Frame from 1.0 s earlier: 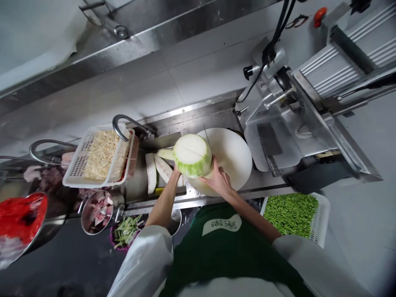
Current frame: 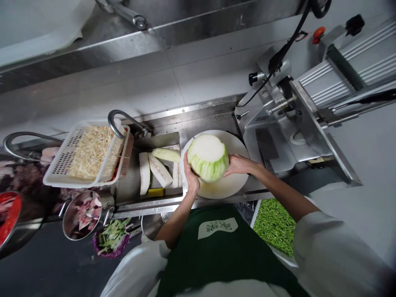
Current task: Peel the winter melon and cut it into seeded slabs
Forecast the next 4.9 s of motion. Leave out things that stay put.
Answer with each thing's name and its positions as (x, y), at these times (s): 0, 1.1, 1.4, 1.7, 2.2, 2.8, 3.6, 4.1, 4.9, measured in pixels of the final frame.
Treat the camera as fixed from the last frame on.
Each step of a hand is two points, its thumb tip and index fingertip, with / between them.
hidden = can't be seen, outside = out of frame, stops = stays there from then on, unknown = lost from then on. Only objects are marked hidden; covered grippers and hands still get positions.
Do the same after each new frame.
steel cleaver with black handle: hidden (212, 152) (211, 148) (210, 149) (207, 145) (212, 151) (213, 158) (219, 174) (219, 180)
left hand: (188, 162)/(191, 151) (201, 157)/(200, 154) (203, 157)/(201, 154) (185, 136)/(186, 139) (212, 102)/(211, 107) (210, 112)/(209, 116) (207, 129)/(210, 132) (204, 132)/(206, 136) (206, 137)/(202, 142)
right hand: (223, 177)/(220, 163) (238, 180)/(251, 190) (233, 182)/(246, 193) (230, 182)/(240, 190) (230, 182)/(239, 191) (233, 185)/(236, 192) (231, 185)/(232, 186) (228, 185)/(229, 185) (227, 189)/(225, 186)

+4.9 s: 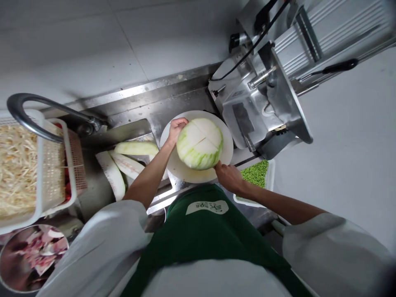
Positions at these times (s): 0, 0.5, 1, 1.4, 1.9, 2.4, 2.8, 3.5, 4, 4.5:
peeled winter melon: (200, 144) (202, 143) (201, 145) (207, 156) (209, 156) (210, 155) (213, 155) (205, 148) (200, 149) (199, 149)
steel cleaver with black handle: (215, 165) (214, 168) (213, 170) (213, 171) (240, 156) (219, 141) (220, 161) stops
long winter melon wedge: hidden hidden hidden hidden hidden hidden hidden (159, 182) (132, 197) (132, 197)
long winter melon wedge: hidden hidden hidden hidden hidden hidden hidden (176, 181) (179, 179) (149, 165)
left hand: (190, 121)/(185, 128) (189, 125)/(186, 132) (185, 124)/(185, 128) (221, 159)/(226, 135) (221, 157)/(222, 133) (220, 158)/(220, 132) (214, 164)/(203, 125) (137, 194)/(140, 200) (159, 192)/(165, 196) (129, 187)/(137, 182)
right hand: (221, 171)/(217, 168) (217, 171)/(215, 170) (214, 173)/(211, 169) (224, 182)/(220, 176) (248, 192)/(248, 183) (211, 152)/(212, 149) (204, 141)/(189, 122) (199, 138)/(188, 122) stops

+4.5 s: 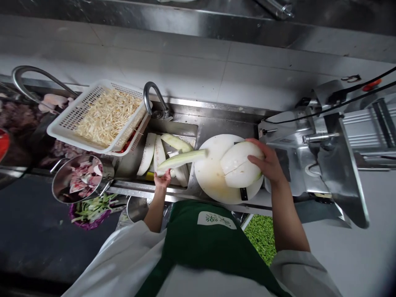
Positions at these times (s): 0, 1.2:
peeled winter melon: (242, 164) (235, 158)
left hand: (159, 167)/(166, 167) (227, 141)/(224, 144)
right hand: (246, 156)/(245, 141) (246, 150)/(237, 150)

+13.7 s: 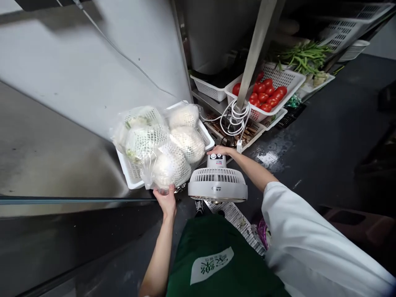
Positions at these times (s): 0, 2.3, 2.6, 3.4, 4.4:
right hand: (205, 155)/(214, 158) outside unknown

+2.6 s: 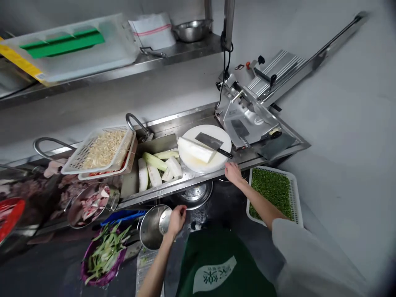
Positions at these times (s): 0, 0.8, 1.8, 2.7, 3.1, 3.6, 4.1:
peeled winter melon: (197, 150) (198, 153) (196, 154) (196, 154) (196, 154) (198, 155) (209, 155)
steel cleaver with black handle: (211, 142) (221, 140) (219, 139) (221, 143) (218, 145) (213, 146) (222, 143)
left hand: (187, 209)/(187, 208) (190, 147)/(187, 141) (202, 141)/(196, 136) (202, 142)/(195, 137) (201, 142)/(195, 137) (186, 151)/(182, 151) (197, 157)/(194, 157)
right hand: (227, 170)/(226, 167) (231, 151)/(230, 149) (222, 141)/(227, 146) (224, 146)/(230, 151) (222, 150)/(227, 154) (216, 150)/(221, 154) (228, 145)/(234, 150)

